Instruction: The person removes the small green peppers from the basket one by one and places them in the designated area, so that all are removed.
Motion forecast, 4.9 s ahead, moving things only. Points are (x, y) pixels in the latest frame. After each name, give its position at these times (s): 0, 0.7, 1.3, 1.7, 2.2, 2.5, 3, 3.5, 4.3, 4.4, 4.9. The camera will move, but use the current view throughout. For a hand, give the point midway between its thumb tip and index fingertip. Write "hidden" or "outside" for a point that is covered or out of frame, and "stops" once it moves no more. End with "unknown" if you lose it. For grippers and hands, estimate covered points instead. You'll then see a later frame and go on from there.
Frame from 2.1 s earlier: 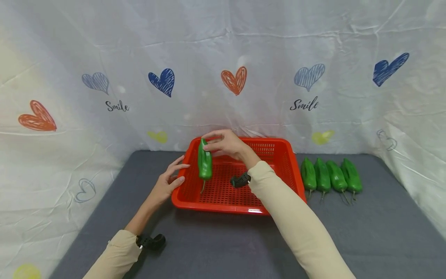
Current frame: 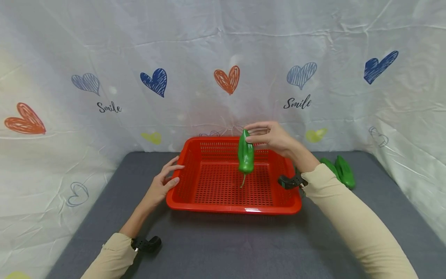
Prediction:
small green pepper: (245, 154) (269, 153) (288, 155) (301, 155) (320, 163) (331, 167) (347, 169) (360, 168) (363, 168) (362, 170) (360, 174)
right hand: (244, 135) (268, 134) (287, 136) (299, 136) (319, 142) (329, 147) (345, 151) (357, 151) (357, 153) (357, 156) (355, 161)

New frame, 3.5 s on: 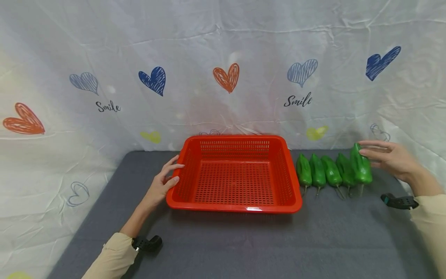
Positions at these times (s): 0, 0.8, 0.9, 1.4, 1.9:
right hand: (359, 149) (359, 151) (358, 154) (357, 159) (357, 160)

